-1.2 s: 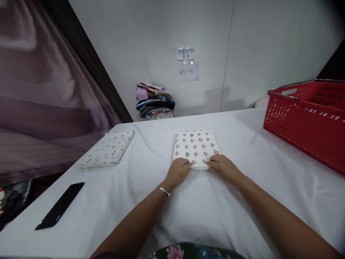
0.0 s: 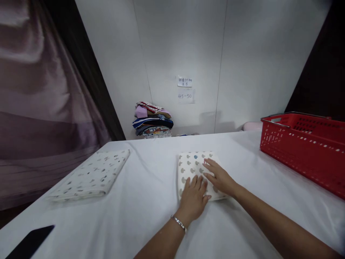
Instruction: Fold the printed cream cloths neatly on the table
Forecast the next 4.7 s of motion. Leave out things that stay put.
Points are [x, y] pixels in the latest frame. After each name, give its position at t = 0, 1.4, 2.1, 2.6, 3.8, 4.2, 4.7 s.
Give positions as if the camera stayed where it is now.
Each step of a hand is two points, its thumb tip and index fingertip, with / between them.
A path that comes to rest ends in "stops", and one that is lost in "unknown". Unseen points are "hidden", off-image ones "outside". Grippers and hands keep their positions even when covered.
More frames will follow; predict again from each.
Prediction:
cream cloth with mushroom print: [201, 175] [201, 175] [201, 175] [203, 175] [212, 181] [231, 152] [212, 188]
left hand: [210, 196]/[208, 182] [195, 175]/[190, 164] [195, 175]/[190, 165] [190, 169]/[183, 163] [197, 177]/[193, 177] [195, 166]/[193, 168] [180, 175]/[194, 182]
right hand: [207, 173]/[203, 164] [177, 160]/[179, 155] [198, 161]/[200, 154] unknown

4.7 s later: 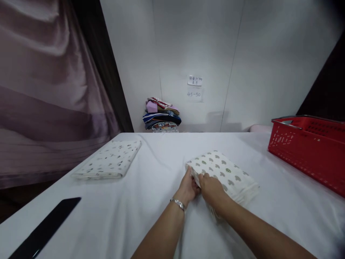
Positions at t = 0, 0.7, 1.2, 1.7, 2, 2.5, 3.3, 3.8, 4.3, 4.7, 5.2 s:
cream cloth with mushroom print: [221, 178] [219, 180] [215, 178] [214, 178] [214, 179] [213, 180] [214, 180] [210, 177] [211, 175] [211, 169] [212, 171]
left hand: [190, 165]/[203, 173] [206, 176]/[202, 173] [196, 171]/[194, 169] [194, 179]/[193, 181] [196, 182]/[190, 180] [199, 191]/[189, 176] [196, 177]/[183, 168] [190, 169]/[177, 167] [190, 170]/[179, 162] [207, 189]/[208, 186] [211, 192]/[211, 193]
right hand: [206, 184]/[202, 180] [214, 179]/[210, 174] [208, 207]/[202, 190] [211, 206]/[204, 197] [211, 211]/[203, 201] [223, 191]/[216, 182] [221, 165]/[224, 162] [222, 168]/[226, 163] [223, 168]/[225, 159] [238, 183]/[231, 179] [234, 187]/[232, 192]

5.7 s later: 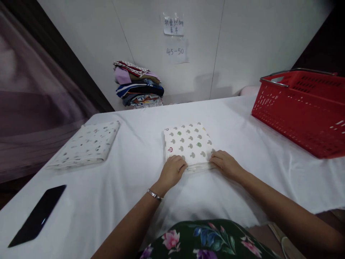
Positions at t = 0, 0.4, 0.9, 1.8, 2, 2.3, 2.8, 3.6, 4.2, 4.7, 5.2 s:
left hand: [186, 165]/[186, 168] [188, 166]/[188, 166] [187, 165]/[189, 164] [186, 165]/[188, 166] [187, 164]/[188, 166] [186, 165]/[188, 166] [187, 166]/[188, 167] [188, 168]/[188, 167] [189, 169]/[188, 168] [197, 162]/[196, 165] [196, 168]/[196, 168]
right hand: [213, 161]/[210, 164] [220, 162]/[214, 159] [220, 160]/[214, 158] [220, 163]/[215, 160] [219, 163]/[214, 161] [220, 163]/[217, 162] [220, 166]/[215, 163] [221, 164]/[217, 163] [220, 165]/[214, 164] [212, 161]/[209, 161] [216, 165]/[212, 165]

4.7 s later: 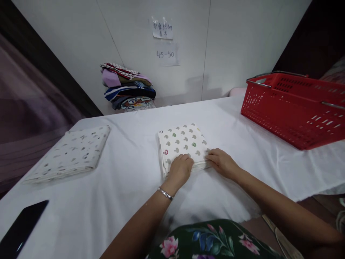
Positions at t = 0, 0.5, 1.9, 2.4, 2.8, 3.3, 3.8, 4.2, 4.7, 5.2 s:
left hand: [193, 162]/[193, 166] [192, 168]/[193, 168] [180, 164]/[181, 162] [174, 170]/[176, 162] [166, 166]/[168, 164] [180, 175]/[180, 171] [179, 172]/[179, 173] [179, 174]/[180, 173] [183, 176]/[187, 172] [182, 175]/[186, 175]
right hand: [208, 160]/[205, 160] [212, 163]/[208, 164] [190, 174]/[184, 160] [194, 174]/[186, 163] [194, 174]/[186, 164] [196, 170]/[190, 166] [194, 170]/[190, 169] [194, 171]/[189, 169] [194, 171]/[189, 169] [201, 160]/[197, 153]

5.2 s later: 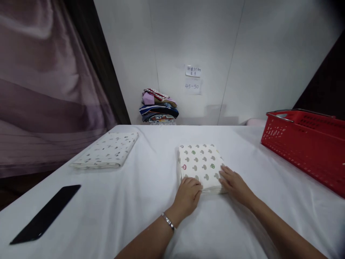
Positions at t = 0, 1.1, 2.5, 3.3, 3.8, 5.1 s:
cream cloth with mushroom print: [201, 166] [201, 167] [201, 167] [204, 168] [204, 168] [242, 168]
left hand: [200, 190]/[205, 191] [198, 176]/[190, 162] [198, 178]/[187, 165] [187, 163]/[180, 159] [189, 158]/[188, 163] [234, 154]/[227, 155]
right hand: [220, 179]/[216, 172] [192, 163]/[188, 158] [180, 157]/[181, 149] [217, 159]/[219, 160] [215, 159]/[213, 163] [234, 168]/[236, 161]

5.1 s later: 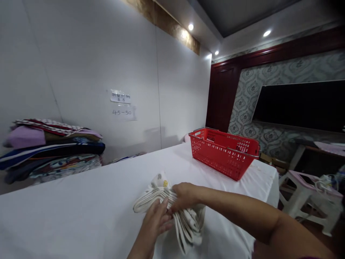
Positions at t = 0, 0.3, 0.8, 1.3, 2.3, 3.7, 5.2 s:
cream cloth with mushroom print: [175, 212] [179, 214] [155, 214] [138, 217] [141, 208] [138, 209] [138, 209]
left hand: [165, 198]/[163, 198] [169, 203]/[165, 203] [149, 195]/[142, 194] [144, 205]/[132, 200] [116, 220]/[105, 221] [136, 241]/[139, 234] [136, 238]/[138, 240]
right hand: [169, 216]/[173, 198] [173, 217]/[177, 205] [152, 199]/[154, 202] [143, 203]/[139, 199] [159, 194]/[165, 185] [157, 223]/[151, 223] [157, 224]/[154, 227]

